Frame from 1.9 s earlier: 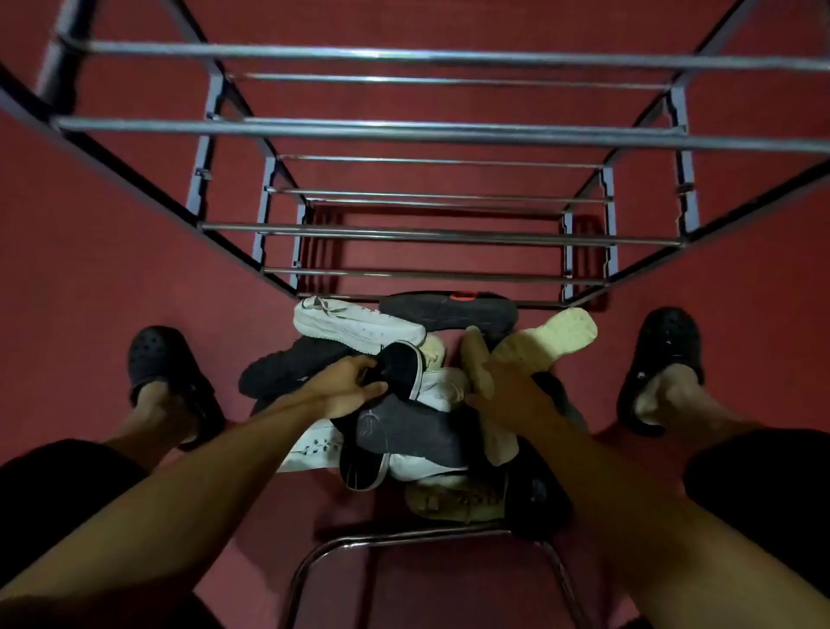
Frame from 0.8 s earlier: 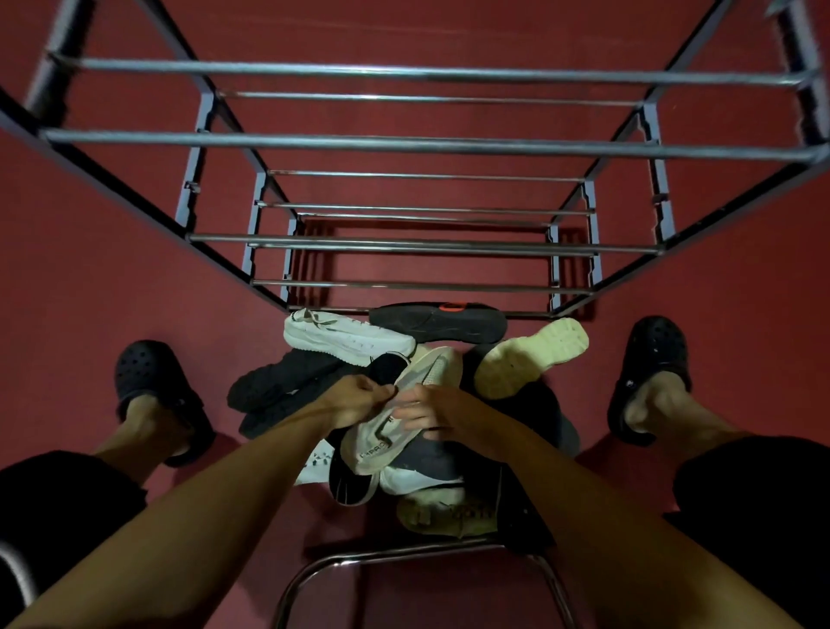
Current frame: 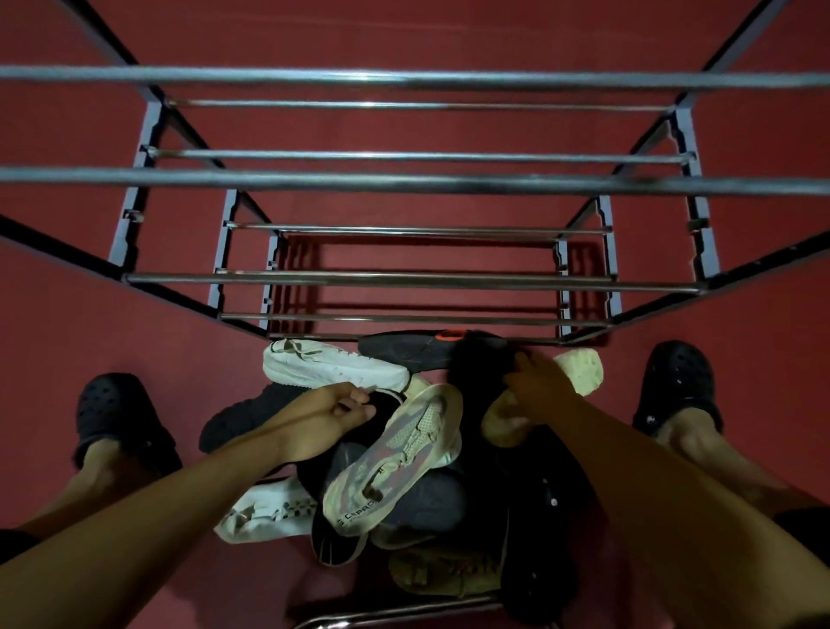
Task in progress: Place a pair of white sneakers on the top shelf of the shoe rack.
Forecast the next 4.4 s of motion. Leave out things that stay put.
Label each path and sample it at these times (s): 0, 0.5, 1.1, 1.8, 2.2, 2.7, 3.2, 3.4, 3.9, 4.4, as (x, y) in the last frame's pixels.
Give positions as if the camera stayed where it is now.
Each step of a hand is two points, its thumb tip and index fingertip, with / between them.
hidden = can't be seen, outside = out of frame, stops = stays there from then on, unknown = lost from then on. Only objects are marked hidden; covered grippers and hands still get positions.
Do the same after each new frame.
cream sneaker with lettered strap: (393, 458) (393, 458) (393, 458) (399, 456) (405, 449) (392, 455) (399, 476) (340, 498) (32, 578) outside
cream sneaker with lettered strap: (542, 393) (489, 354) (311, 448) (271, 441) (277, 448) (262, 460) (203, 554) outside hidden outside
left hand: (370, 412)/(367, 414) (334, 409)/(328, 398) (304, 562)/(340, 443) (288, 427)/(296, 414) (297, 433)/(285, 447) (272, 433)/(259, 444) (220, 578)/(208, 485) outside unknown
right hand: (502, 413)/(508, 383) (457, 361)/(489, 356) (333, 321)/(350, 363) (362, 406)/(355, 448) (364, 456)/(380, 467) (356, 494)/(358, 497) (331, 594)/(361, 482) outside/(255, 544) unknown

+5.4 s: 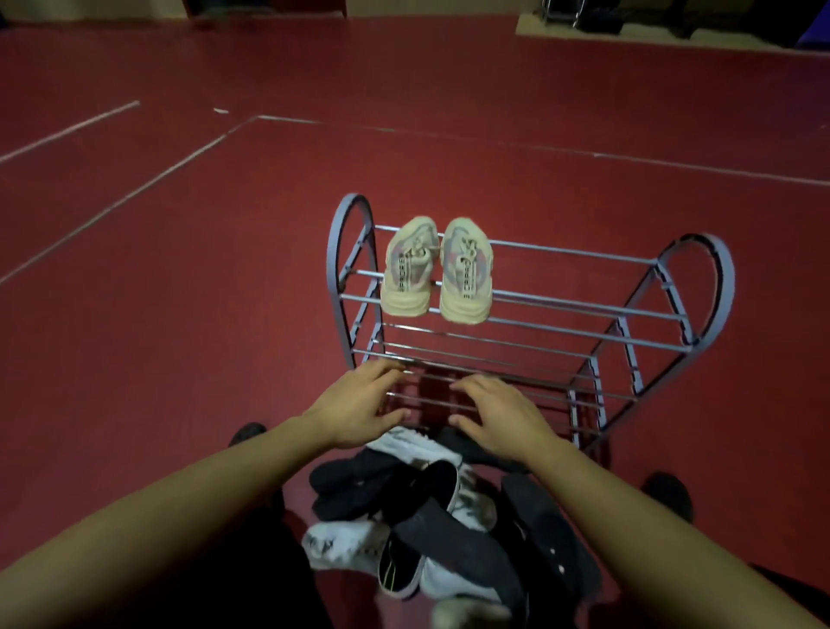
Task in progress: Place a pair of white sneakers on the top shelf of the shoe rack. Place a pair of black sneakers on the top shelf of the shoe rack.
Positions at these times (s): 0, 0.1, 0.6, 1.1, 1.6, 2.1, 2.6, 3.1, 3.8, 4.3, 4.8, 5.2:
black sneaker with red heel tab: (454, 545) (454, 545) (454, 545) (435, 536) (451, 489) (450, 485) (463, 467) (463, 474) (462, 485) (439, 473) (434, 485) (423, 494)
black sneaker with white sole and green stripes: (551, 558) (551, 558) (551, 558) (551, 558) (551, 558) (551, 558) (551, 558) (551, 558) (547, 579) (515, 513) (511, 512) (507, 504)
left hand: (411, 410)/(406, 377) (408, 441)/(402, 408) (398, 486)/(389, 462) (412, 499)/(399, 507) (430, 494)/(430, 478) (424, 473)/(430, 458) (451, 462)/(425, 423) (452, 480)/(452, 479) (451, 485)/(454, 485) (429, 473)/(432, 472) (424, 481)/(427, 487) (403, 492)/(407, 493)
right hand: (450, 415)/(450, 384) (449, 448)/(451, 414) (441, 498)/(443, 475) (446, 510)/(453, 499) (461, 468)/(461, 482) (445, 470)/(466, 487) (478, 465)/(503, 481) (542, 516)/(544, 521) (537, 564)/(551, 580) (538, 495)/(527, 511) (493, 534)/(494, 519) (483, 519)/(488, 514)

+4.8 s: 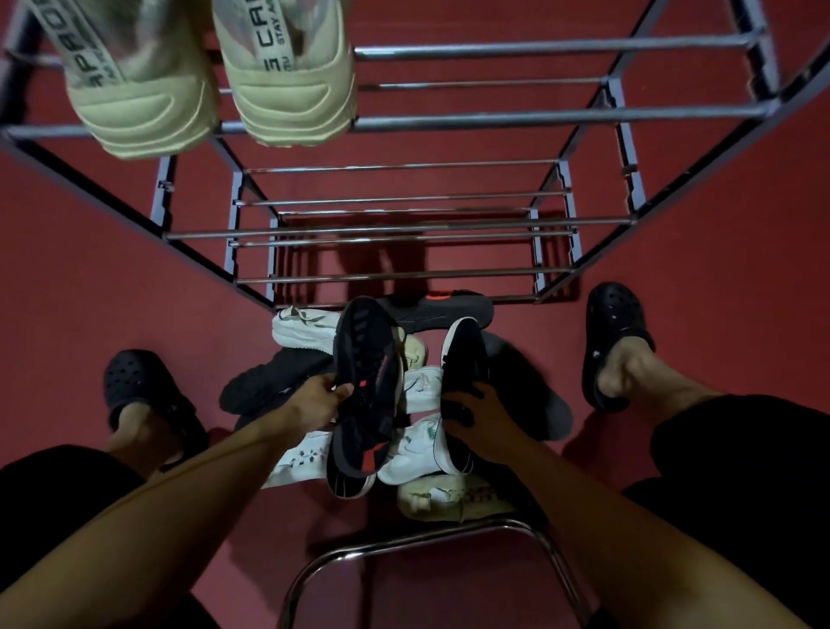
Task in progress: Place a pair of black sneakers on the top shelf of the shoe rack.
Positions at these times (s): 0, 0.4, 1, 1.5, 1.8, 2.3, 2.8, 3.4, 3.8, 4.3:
black sneaker with red heel tab: (364, 386) (355, 397) (341, 392) (358, 388) (384, 388) (405, 410) (401, 409) (403, 382) (404, 378) (374, 376)
dark shoe with orange marks and gray sole: (525, 386) (525, 386) (525, 386) (525, 386) (525, 386) (525, 386) (525, 386) (513, 373) (507, 391) (463, 369)
black shoe with plain dark sole: (272, 380) (272, 380) (276, 377) (277, 368) (278, 352) (287, 324) (278, 362) stops
left hand: (350, 385)/(357, 389) (328, 401)/(335, 399) (244, 385)/(236, 391) (225, 361)/(223, 378) (230, 334)/(238, 347) (213, 328)/(230, 339) (301, 406)/(300, 416) (402, 380)/(393, 362) (400, 370)/(400, 355) (369, 367)/(363, 353)
right hand: (446, 422)/(446, 401) (432, 410)/(440, 398) (344, 401)/(350, 381) (369, 400)/(368, 382) (391, 398)/(391, 378) (422, 407)/(410, 392) (419, 411)/(411, 391) (501, 374)/(511, 367) (505, 393)/(518, 400) (438, 386)/(457, 381)

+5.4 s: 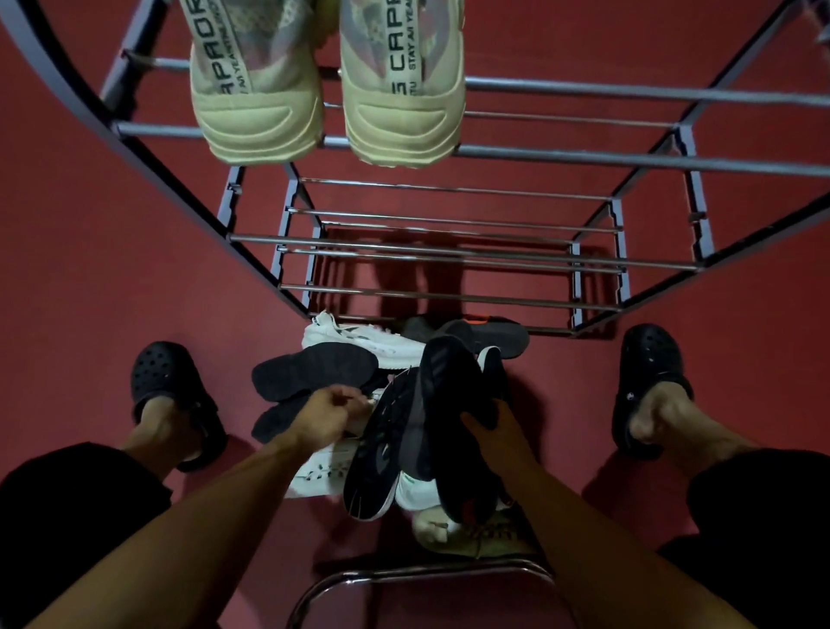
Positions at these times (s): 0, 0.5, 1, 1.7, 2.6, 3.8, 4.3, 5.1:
black sneaker with red heel tab: (460, 421) (522, 403) (514, 404) (492, 428) (479, 426) (478, 407) (479, 410) (485, 477)
black sneaker with red heel tab: (467, 336) (466, 329) (452, 331) (323, 345) (223, 352) (371, 388) (369, 393) (351, 434)
left hand: (363, 402)/(363, 404) (421, 321)/(414, 307) (424, 343)/(421, 341) (284, 355)/(274, 365) (179, 373)/(168, 384) (447, 442)/(437, 412) (449, 438)/(429, 427) (444, 493)/(434, 456)
right hand: (460, 412)/(474, 397) (549, 383)/(538, 395) (543, 379)/(530, 397) (522, 396)/(498, 421) (508, 396)/(485, 419) (499, 396)/(501, 380) (483, 471)/(485, 447) (483, 398)/(490, 442)

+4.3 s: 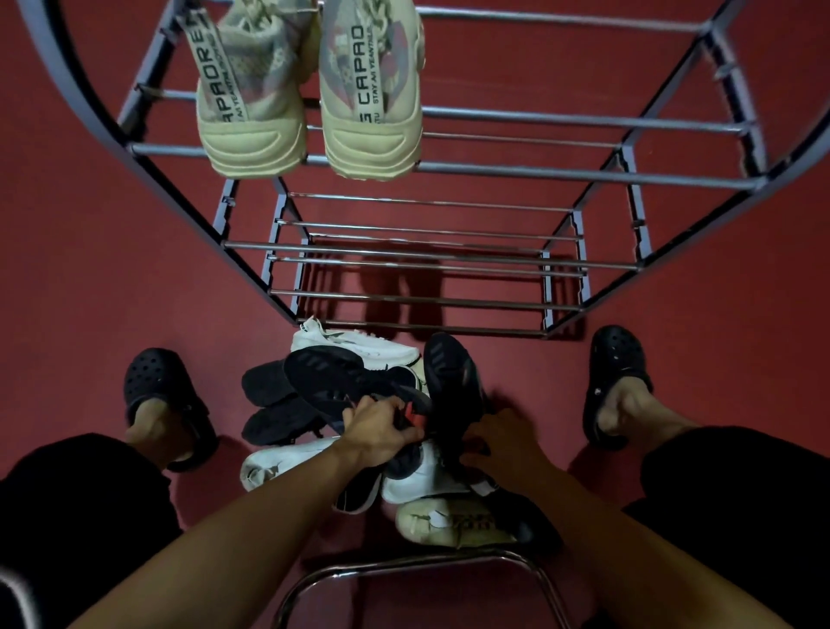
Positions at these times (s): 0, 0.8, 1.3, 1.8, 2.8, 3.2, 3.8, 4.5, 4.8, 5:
black sneaker with red heel tab: (454, 402) (451, 445) (469, 438) (457, 412) (526, 312) (521, 320) (713, 119) (653, 120) (643, 138) (639, 138)
black sneaker with red heel tab: (353, 390) (330, 428) (381, 430) (337, 411) (375, 353) (381, 246) (583, 75) (537, 108) (543, 98) (539, 98)
left hand: (426, 427)/(408, 419) (415, 464)/(406, 433) (406, 383)/(394, 398) (393, 326)/(365, 361) (145, 73)/(301, 107) (406, 224)/(337, 161) outside (557, 79)/(514, 63) (545, 120)/(494, 92) (504, 127)/(484, 136)
right hand: (458, 457)/(460, 436) (448, 380)/(456, 420) (475, 318)/(422, 377) (473, 236)/(399, 353) outside/(426, 137) outside outside outside (671, 106)/(719, 111) (680, 143)/(700, 176)

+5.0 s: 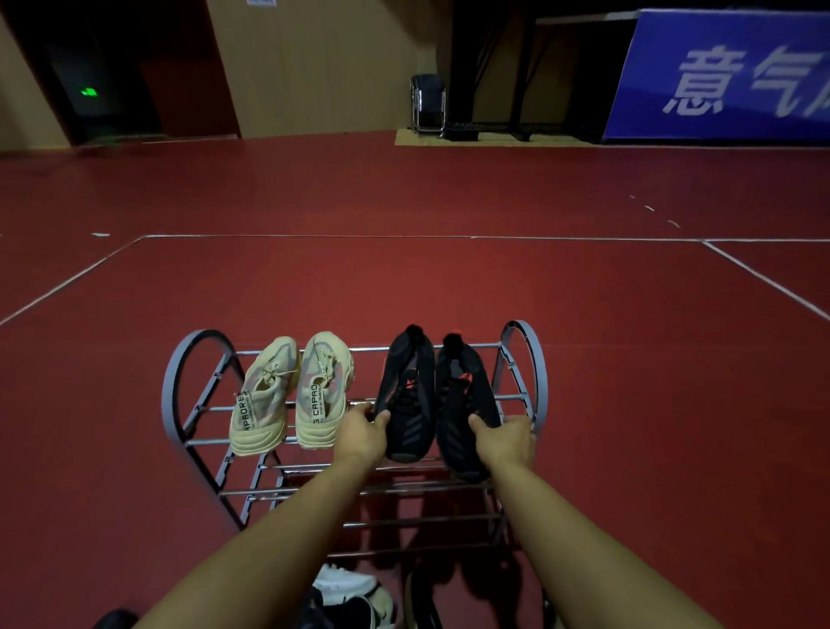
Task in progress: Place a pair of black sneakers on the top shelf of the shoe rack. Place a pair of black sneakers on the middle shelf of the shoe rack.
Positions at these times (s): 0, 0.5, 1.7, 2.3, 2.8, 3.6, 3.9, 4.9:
black sneaker with red heel tab: (464, 406) (469, 378) (470, 386) (470, 386) (470, 386) (470, 386) (470, 386) hidden
black sneaker with red heel tab: (406, 394) (409, 378) (419, 388) stops
black sneaker with white sole and green stripes: (420, 599) (420, 599) (420, 599) (420, 599) (420, 599) outside outside outside
black shoe with plain dark sole: (251, 624) (251, 624) (251, 624) (251, 624) (251, 624) (251, 624) (251, 624) (272, 618)
left hand: (386, 413)/(381, 415) (382, 404)/(376, 395) (292, 579)/(286, 570) outside outside outside outside outside
right hand: (469, 414)/(492, 425) (500, 393)/(498, 396) (380, 556)/(386, 526) outside outside outside outside (281, 617)/(308, 571)

